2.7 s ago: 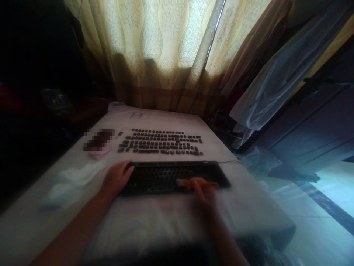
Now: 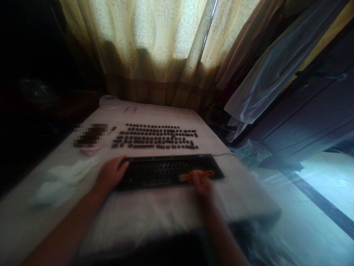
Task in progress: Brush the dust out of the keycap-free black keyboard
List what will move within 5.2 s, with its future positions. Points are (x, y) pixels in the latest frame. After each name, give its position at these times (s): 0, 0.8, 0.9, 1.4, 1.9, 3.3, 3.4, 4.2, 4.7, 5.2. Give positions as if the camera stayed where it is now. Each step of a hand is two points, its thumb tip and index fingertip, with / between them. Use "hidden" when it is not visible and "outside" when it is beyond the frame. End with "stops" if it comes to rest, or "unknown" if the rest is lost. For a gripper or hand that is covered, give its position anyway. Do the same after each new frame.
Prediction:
small orange-handled brush: (196, 175) (198, 175) (196, 175) (196, 175) (196, 176) (207, 173) (205, 173) (202, 176) (204, 176) (202, 177)
right hand: (193, 172)/(188, 176) (196, 172)/(190, 175) (193, 173)/(188, 176) (192, 173)/(187, 176) (192, 173)/(187, 177) (202, 169)/(199, 172) (200, 171)/(198, 173) (196, 175)/(193, 176) (199, 174)/(195, 176) (196, 175)/(193, 177)

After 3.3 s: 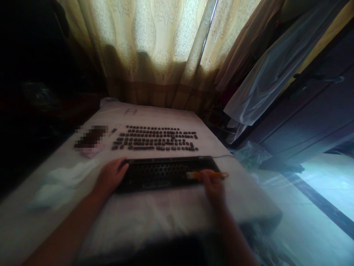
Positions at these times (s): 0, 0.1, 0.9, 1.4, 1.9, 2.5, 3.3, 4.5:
right hand: (202, 171)/(199, 174) (200, 173)/(198, 175) (195, 177)/(193, 178) (198, 176)/(195, 178) (196, 178)/(193, 179) (202, 176)/(198, 177) (203, 175)/(198, 177) (198, 177)/(194, 179)

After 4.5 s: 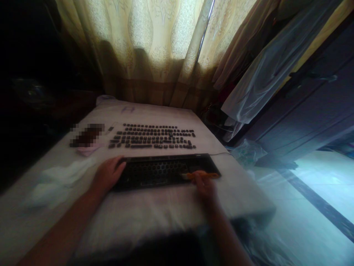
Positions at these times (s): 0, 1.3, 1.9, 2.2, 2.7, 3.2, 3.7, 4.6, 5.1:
small orange-handled brush: (200, 176) (205, 174) (208, 174) (205, 175) (206, 176) (205, 175) (207, 178) (205, 179) (204, 180)
right hand: (195, 174)/(192, 176) (202, 171)/(197, 174) (206, 171)/(200, 173) (202, 171)/(198, 174) (202, 171)/(198, 175) (201, 171)/(199, 175) (202, 173)/(198, 177) stops

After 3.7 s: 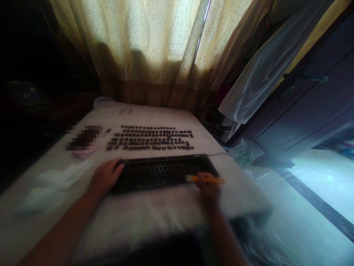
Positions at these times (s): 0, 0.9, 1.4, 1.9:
left hand: (121, 164)/(121, 160) (121, 164)/(120, 159) (121, 164)/(121, 160) (96, 136)/(88, 132)

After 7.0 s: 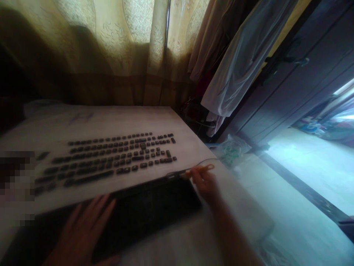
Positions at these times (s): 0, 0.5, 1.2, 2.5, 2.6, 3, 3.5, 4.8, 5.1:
small orange-handled brush: (197, 171) (199, 176) (196, 177) (192, 179) (193, 182) (188, 182) (189, 186) (189, 182) (194, 179)
right hand: (192, 170)/(189, 173) (194, 171)/(196, 183) (191, 174)/(189, 182) (186, 177)/(185, 183) (187, 177)/(186, 186) (181, 179)/(179, 183) (182, 179)/(183, 191) (184, 184)/(183, 185) (189, 181)/(189, 183)

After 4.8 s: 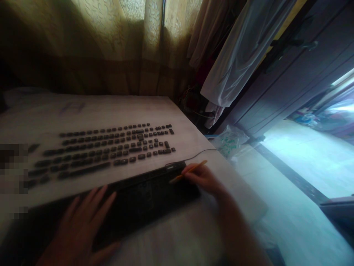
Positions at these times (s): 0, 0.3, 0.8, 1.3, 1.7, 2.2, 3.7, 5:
small orange-handled brush: (188, 172) (193, 169) (206, 162) (198, 164) (198, 170) (202, 176) (197, 182) (193, 179)
right hand: (183, 174)/(182, 175) (188, 171)/(188, 173) (200, 161)/(198, 166) (193, 164)/(190, 167) (193, 171)/(192, 175) (198, 176)/(198, 184) (191, 180)/(191, 192) (186, 177)/(183, 182)

